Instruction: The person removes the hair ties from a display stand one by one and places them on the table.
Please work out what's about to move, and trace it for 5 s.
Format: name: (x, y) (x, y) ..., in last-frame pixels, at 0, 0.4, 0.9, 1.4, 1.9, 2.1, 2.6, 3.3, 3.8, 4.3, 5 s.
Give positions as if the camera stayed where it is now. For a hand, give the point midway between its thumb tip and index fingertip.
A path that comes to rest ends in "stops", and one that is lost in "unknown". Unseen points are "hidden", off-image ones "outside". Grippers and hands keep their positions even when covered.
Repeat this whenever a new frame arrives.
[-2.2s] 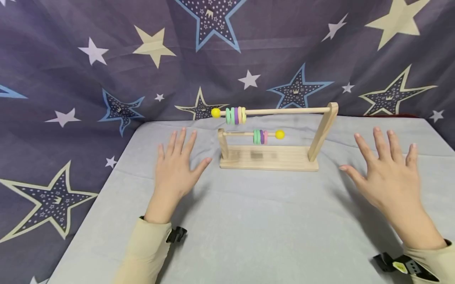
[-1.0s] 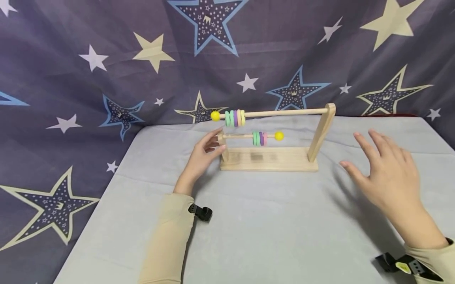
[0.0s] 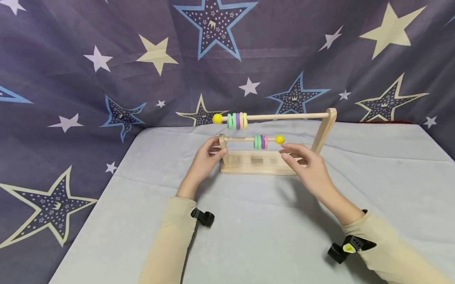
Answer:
pink hair tie: (267, 142) (267, 142) (267, 142) (269, 142) (276, 141) (278, 141) (286, 141) (288, 140) (286, 156) (276, 169) (246, 178)
right hand: (278, 151) (265, 151) (260, 148) (261, 149) (271, 146) (273, 145) (282, 142) (283, 142) (284, 159) (276, 173) (243, 180)

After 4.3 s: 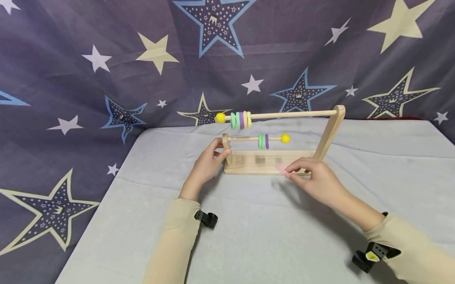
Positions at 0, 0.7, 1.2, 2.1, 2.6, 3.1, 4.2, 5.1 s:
pink hair tie: (282, 170) (250, 179) (241, 183) stops
purple hair tie: (267, 141) (267, 141) (267, 141) (267, 141) (267, 141) (267, 141) (275, 141) (290, 137)
right hand: (281, 173) (247, 181) (240, 186) (252, 166) (268, 150) (263, 148) (269, 146) (285, 143)

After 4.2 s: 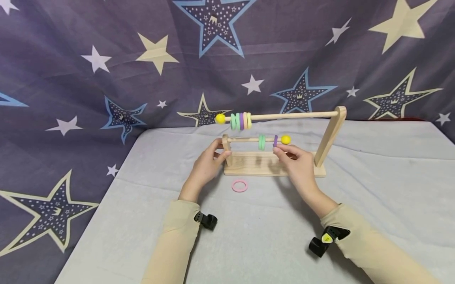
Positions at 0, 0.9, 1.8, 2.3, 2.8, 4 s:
purple hair tie: (275, 142) (291, 138) (291, 153) (280, 174) (273, 185) (260, 185)
right hand: (270, 147) (285, 144) (291, 157) (280, 179) (273, 189) (259, 189)

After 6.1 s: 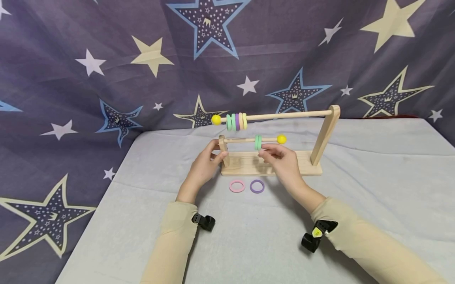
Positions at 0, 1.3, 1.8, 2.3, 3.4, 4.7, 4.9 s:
mint green hair tie: (259, 143) (267, 143) (275, 142) (279, 142) (294, 147) (284, 174) (282, 179)
right hand: (255, 149) (263, 148) (270, 148) (276, 146) (289, 152) (284, 179) (282, 182)

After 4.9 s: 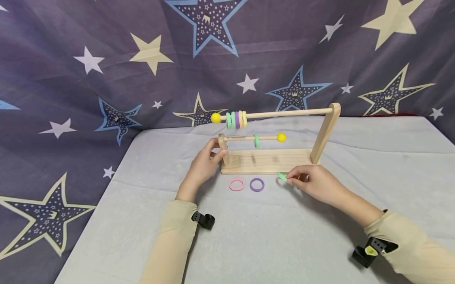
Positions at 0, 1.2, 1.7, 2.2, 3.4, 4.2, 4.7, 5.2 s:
mint green hair tie: (282, 177) (281, 187) stops
mint green hair tie: (257, 141) (257, 141) (257, 141) (257, 141) (255, 142) (256, 143) (263, 142) (273, 141)
right hand: (282, 181) (279, 190) (276, 175) (266, 159) (248, 148) (250, 148) (258, 146) (267, 146)

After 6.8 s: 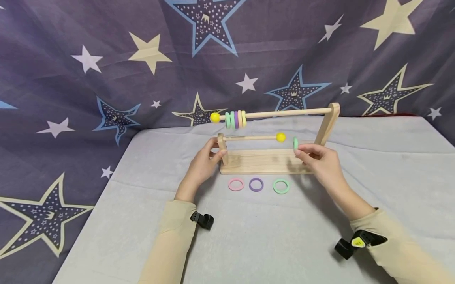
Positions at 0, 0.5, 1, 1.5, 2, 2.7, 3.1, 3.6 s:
mint green hair tie: (296, 144) (298, 154) (299, 166) (300, 180) (298, 185) stops
right hand: (290, 149) (295, 159) (299, 172) (299, 186) (298, 191) (309, 168) (328, 145) (332, 134)

